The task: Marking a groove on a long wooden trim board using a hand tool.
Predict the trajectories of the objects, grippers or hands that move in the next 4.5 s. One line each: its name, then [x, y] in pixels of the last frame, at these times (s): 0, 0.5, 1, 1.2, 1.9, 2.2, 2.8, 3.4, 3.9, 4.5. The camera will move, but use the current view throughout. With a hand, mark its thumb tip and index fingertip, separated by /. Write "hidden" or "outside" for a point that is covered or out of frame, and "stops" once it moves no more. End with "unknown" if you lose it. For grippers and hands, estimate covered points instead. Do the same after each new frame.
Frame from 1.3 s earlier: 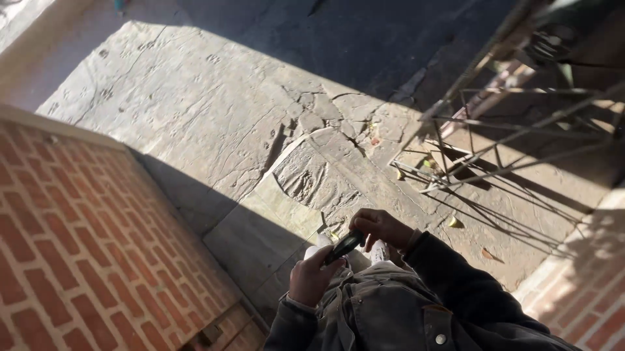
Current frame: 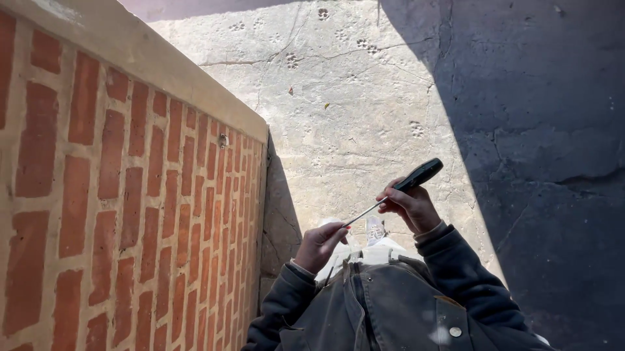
screwdriver with dark green handle: [398, 190] [342, 25] outside outside outside outside outside outside outside outside
left hand: [345, 231]/[348, 227] [309, 57]/[309, 59] outside outside outside outside outside outside outside outside
right hand: [388, 190]/[384, 189] [326, 34]/[325, 40] outside outside outside outside outside outside outside outside

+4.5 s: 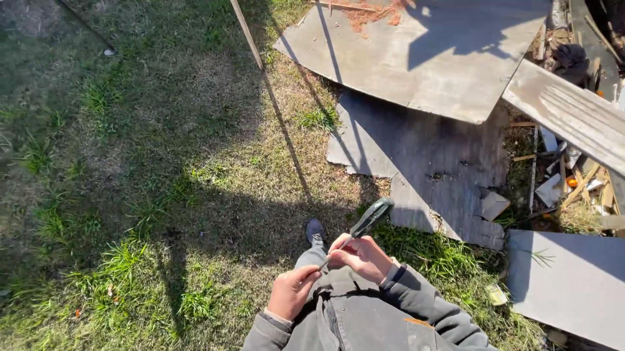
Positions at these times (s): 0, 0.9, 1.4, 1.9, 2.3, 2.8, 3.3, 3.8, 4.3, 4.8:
screwdriver with dark green handle: [358, 230] outside outside outside outside outside outside outside outside outside
left hand: [319, 274]/[317, 267] outside outside outside outside outside outside outside outside outside
right hand: [333, 256]/[332, 256] outside outside outside outside outside outside outside outside outside

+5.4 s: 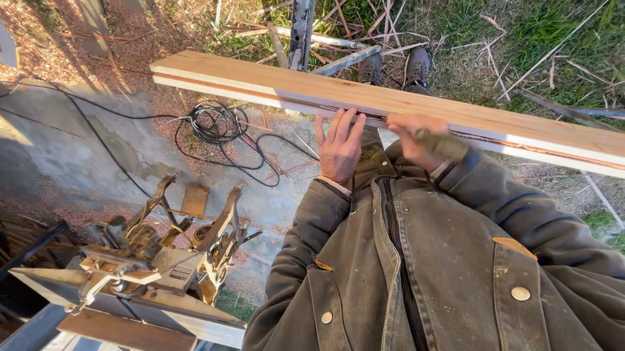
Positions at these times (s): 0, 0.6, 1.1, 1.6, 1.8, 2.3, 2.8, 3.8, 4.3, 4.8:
screwdriver with dark green handle: [426, 139] [397, 149] [387, 157] [410, 112] [414, 104] [439, 112] [410, 139] [448, 72] [435, 145] [408, 192]
thin wood sliver: hidden hidden hidden hidden hidden hidden hidden hidden [375, 119] [392, 127]
left hand: [356, 133]/[362, 115] [347, 125]/[343, 111] [334, 124]/[333, 111] [333, 123]/[333, 108] [338, 124]/[337, 109] [350, 125]/[349, 114] [348, 121]/[351, 115] [347, 122]/[351, 114] [348, 126]/[353, 113] [356, 136]/[360, 122]
right hand: [396, 125]/[394, 119] [366, 126]/[365, 121] [358, 127]/[353, 122] [367, 116]/[363, 113] [372, 109]/[367, 109] [388, 116]/[384, 116] [379, 126]/[380, 120] [400, 98]/[396, 103] [399, 133]/[399, 125] [400, 158]/[390, 142]

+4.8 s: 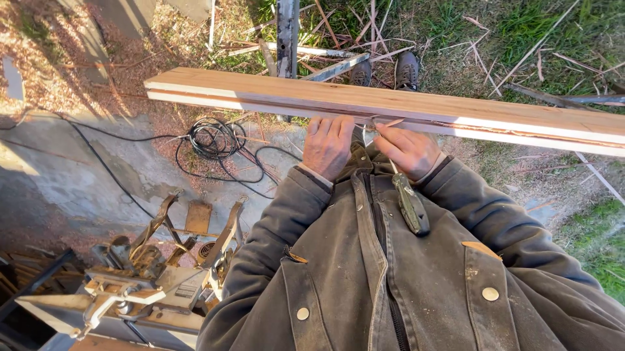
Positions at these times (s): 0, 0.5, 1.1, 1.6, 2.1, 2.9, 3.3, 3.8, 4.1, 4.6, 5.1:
screwdriver with dark green handle: [401, 184] [478, 200] [529, 187] [555, 170] [542, 147] [521, 147] [518, 140] [494, 157] [528, 135] [553, 192] [561, 197]
thin wood sliver: [379, 122] [395, 140] [323, 159] hidden hidden hidden hidden hidden hidden hidden hidden
left hand: [345, 134]/[347, 120] [364, 154]/[365, 149] [317, 176]/[318, 156] [454, 139]/[455, 125] [453, 140]/[462, 123] [452, 141]/[461, 123] [439, 140]/[449, 123] [442, 133]/[442, 124] [448, 135]/[448, 121] [471, 146]/[484, 126] [483, 144]/[495, 128]
right hand: [390, 152]/[379, 137] [437, 160]/[438, 154] [491, 148]/[494, 143] [507, 147]/[511, 140] [497, 137]/[500, 129] [482, 130]/[480, 125] [470, 129]/[471, 123] [457, 132]/[452, 127] [480, 132]/[479, 126] [525, 150]/[526, 143] [536, 156]/[534, 146]

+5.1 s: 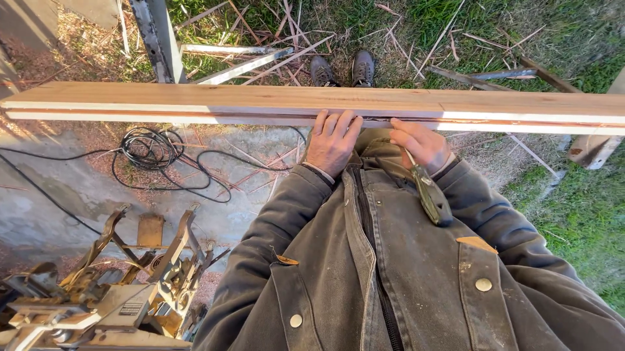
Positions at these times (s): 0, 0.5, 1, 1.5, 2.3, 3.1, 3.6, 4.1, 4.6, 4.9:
screwdriver with dark green handle: [421, 177] [433, 177] [450, 175] [468, 178] [513, 127] [541, 126] [562, 163] [558, 145] [517, 172] [510, 180]
left hand: [353, 134]/[358, 118] [356, 133]/[361, 117] [381, 137]/[387, 119] [407, 135]/[414, 120] [439, 135]/[446, 119] [454, 133]/[455, 120] [459, 134]/[457, 120] [459, 127]/[458, 123] [460, 128]/[460, 122] [462, 128]/[464, 121]
right hand: [400, 141]/[393, 132] [411, 137]/[406, 132] [427, 138]/[423, 131] [445, 147]/[444, 135] [473, 126]/[473, 120] [499, 132]/[507, 123] [529, 137]/[529, 132] [514, 131]/[512, 128] [495, 144]/[488, 134] [489, 147]/[481, 137]

